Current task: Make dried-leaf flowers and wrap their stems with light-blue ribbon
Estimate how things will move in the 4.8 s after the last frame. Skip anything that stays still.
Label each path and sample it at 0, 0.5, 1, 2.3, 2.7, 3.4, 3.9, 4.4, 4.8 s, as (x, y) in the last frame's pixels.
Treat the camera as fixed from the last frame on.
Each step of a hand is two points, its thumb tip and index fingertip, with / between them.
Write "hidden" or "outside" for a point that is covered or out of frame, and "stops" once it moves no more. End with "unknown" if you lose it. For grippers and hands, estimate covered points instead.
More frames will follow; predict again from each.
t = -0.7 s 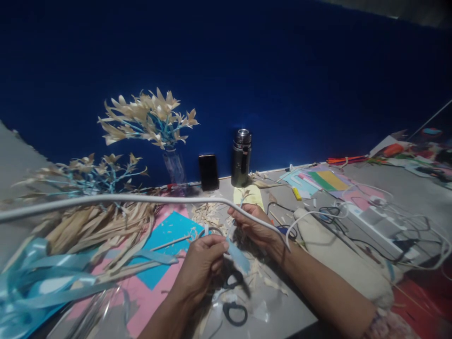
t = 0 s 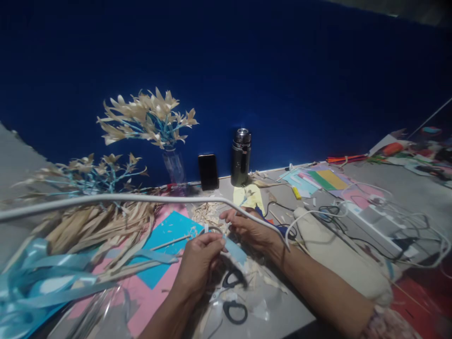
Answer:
blue hot glue gun: (280, 229) (280, 229) (280, 229) (280, 229) (280, 229) (280, 229) (262, 224) (252, 232) (247, 236)
left hand: (228, 239)/(223, 246) (230, 244)/(224, 248) (222, 235)/(216, 242) (231, 244)/(221, 247) (233, 244)/(225, 245) (221, 231)/(217, 233) (222, 230)/(216, 233) (221, 231)/(217, 233) (222, 232)/(217, 236)
right hand: (230, 218)/(227, 218) (235, 214)/(230, 214) (229, 213)/(232, 219) (229, 217)/(230, 222) (230, 214)/(231, 220) (262, 202)/(271, 215) (270, 232)/(267, 224) (256, 245)/(250, 243) (252, 249)/(256, 251)

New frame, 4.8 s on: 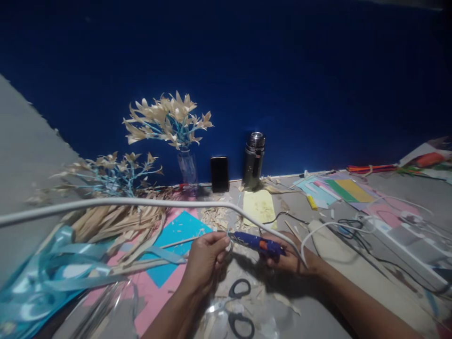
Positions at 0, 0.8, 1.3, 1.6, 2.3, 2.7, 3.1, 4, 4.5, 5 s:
dried-leaf flower with light-blue ribbon on its stem: (229, 236) (231, 236) (233, 236) (233, 237) (241, 232) (247, 236) (252, 237) (250, 235) (252, 237) (249, 234)
blue hot glue gun: (259, 245) (262, 240) (261, 238) (264, 235) (270, 237) (296, 234) stops
right hand: (263, 259)/(267, 262) (267, 254)/(271, 260) (269, 254)/(266, 257) (268, 251)/(272, 255) (255, 225)/(255, 229) (246, 222)/(252, 228) (252, 226)/(252, 226) (249, 226)/(251, 226) (257, 225)/(254, 224) (251, 225)/(252, 227)

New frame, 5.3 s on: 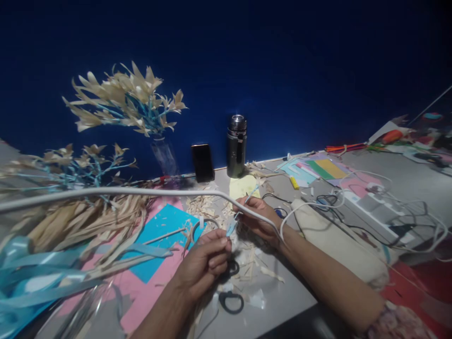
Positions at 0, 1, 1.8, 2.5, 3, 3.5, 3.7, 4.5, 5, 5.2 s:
dried-leaf flower with light-blue ribbon on its stem: (235, 219) (239, 225) (227, 212) (227, 212) (222, 212) (226, 214) (224, 213) (228, 215) (230, 214) (227, 210)
left hand: (231, 242)/(224, 240) (238, 255)/(232, 251) (224, 230)/(216, 234) (226, 232)/(219, 237) (229, 234)/(221, 238) (231, 236)/(225, 238) (233, 240)/(222, 243) (222, 240)/(214, 248) (224, 239)/(218, 247) (229, 233)/(225, 238)
right hand: (240, 209)/(242, 209) (243, 214)/(242, 214) (225, 224)/(230, 227) (225, 227)/(229, 230) (226, 230)/(228, 234) (225, 231)/(228, 236) (226, 232)/(229, 237) (219, 240)/(230, 238) (224, 235)/(227, 238) (226, 231)/(229, 232)

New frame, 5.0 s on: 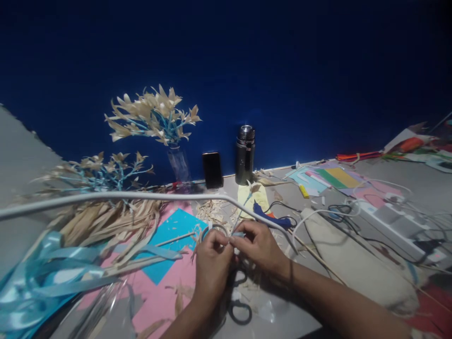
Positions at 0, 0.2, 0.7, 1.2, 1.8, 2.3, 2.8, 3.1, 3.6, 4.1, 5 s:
dried-leaf flower with light-blue ribbon on its stem: (238, 219) (236, 215) (232, 218) (239, 216) (225, 214) (211, 194) (234, 195) (249, 201) (250, 205) (242, 205) (243, 211)
blue hot glue gun: (271, 219) (271, 219) (271, 219) (271, 219) (265, 218) (261, 217) (265, 211) (275, 212) stops
left hand: (232, 244)/(226, 251) (237, 238)/(233, 242) (242, 243)/(231, 249) (241, 239)/(232, 242) (234, 233)/(226, 238) (220, 219)/(213, 219) (242, 220)/(231, 226) (254, 225)/(245, 234) (249, 229)/(239, 237) (247, 224)/(237, 235) (239, 229)/(236, 242)
right hand: (233, 240)/(236, 243) (235, 235)/(238, 237) (236, 238)/(238, 240) (238, 236)/(240, 241) (251, 208)/(251, 218) (276, 230)/(271, 220) (259, 210)/(256, 210) (246, 220)/(246, 221) (246, 227)/(248, 227) (255, 202)/(248, 209) (239, 227)/(245, 234)

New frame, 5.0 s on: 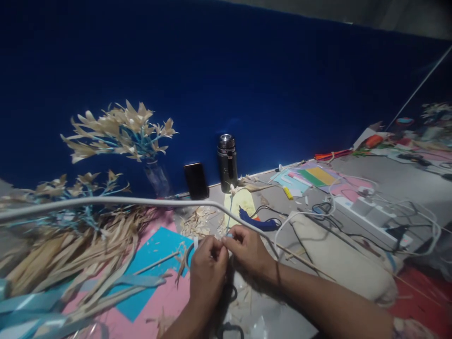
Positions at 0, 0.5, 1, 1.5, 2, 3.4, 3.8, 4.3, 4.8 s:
dried-leaf flower with light-blue ribbon on its stem: (228, 223) (228, 219) (213, 217) (214, 218) (206, 215) (225, 220) (214, 220) (206, 215) (207, 214)
blue hot glue gun: (258, 222) (258, 222) (258, 222) (248, 224) hidden (245, 210) (243, 214) (237, 221) (231, 227)
left hand: (225, 244)/(222, 258) (232, 241)/(227, 252) (228, 238)/(222, 243) (224, 234)/(219, 240) (220, 232)/(214, 237) (226, 238)/(220, 243) (212, 227)/(206, 239) (206, 225)/(199, 239) (205, 224)/(198, 239)
right hand: (225, 241)/(232, 249) (225, 236)/(232, 247) (227, 227)/(229, 233) (259, 239)/(257, 223) unknown

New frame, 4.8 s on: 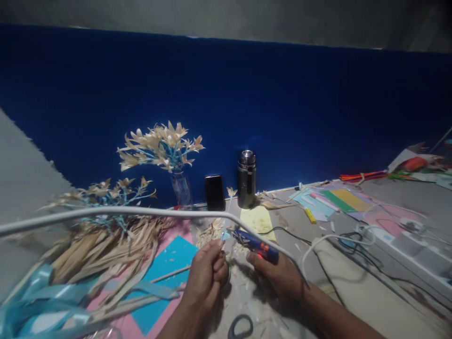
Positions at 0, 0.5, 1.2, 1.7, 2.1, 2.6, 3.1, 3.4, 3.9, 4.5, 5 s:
dried-leaf flower with light-blue ribbon on its stem: (226, 227) (226, 230) (232, 229) (247, 235) (246, 239) (246, 238) (248, 237) (245, 233) (241, 237) (249, 241) (234, 253)
blue hot glue gun: (257, 247) (255, 249) (272, 246) (292, 253) stops
left hand: (225, 238)/(216, 253) (226, 238)/(221, 250) (230, 240)/(223, 253) (242, 252)/(237, 261) (242, 255)/(235, 261) (237, 257)/(234, 269) (235, 266)/(243, 273) (246, 259)/(244, 256) (247, 264)/(239, 267) (234, 263)/(240, 275) (229, 254)/(233, 268)
right hand: (241, 257)/(255, 266) (240, 263)/(253, 267) (280, 254)/(273, 242) (247, 251)/(251, 255) (247, 251)/(249, 257) (241, 254)/(245, 262) (243, 251)/(248, 258) (245, 249)/(248, 255) (245, 253)/(248, 260) (246, 255)/(248, 262) (240, 258)/(247, 271)

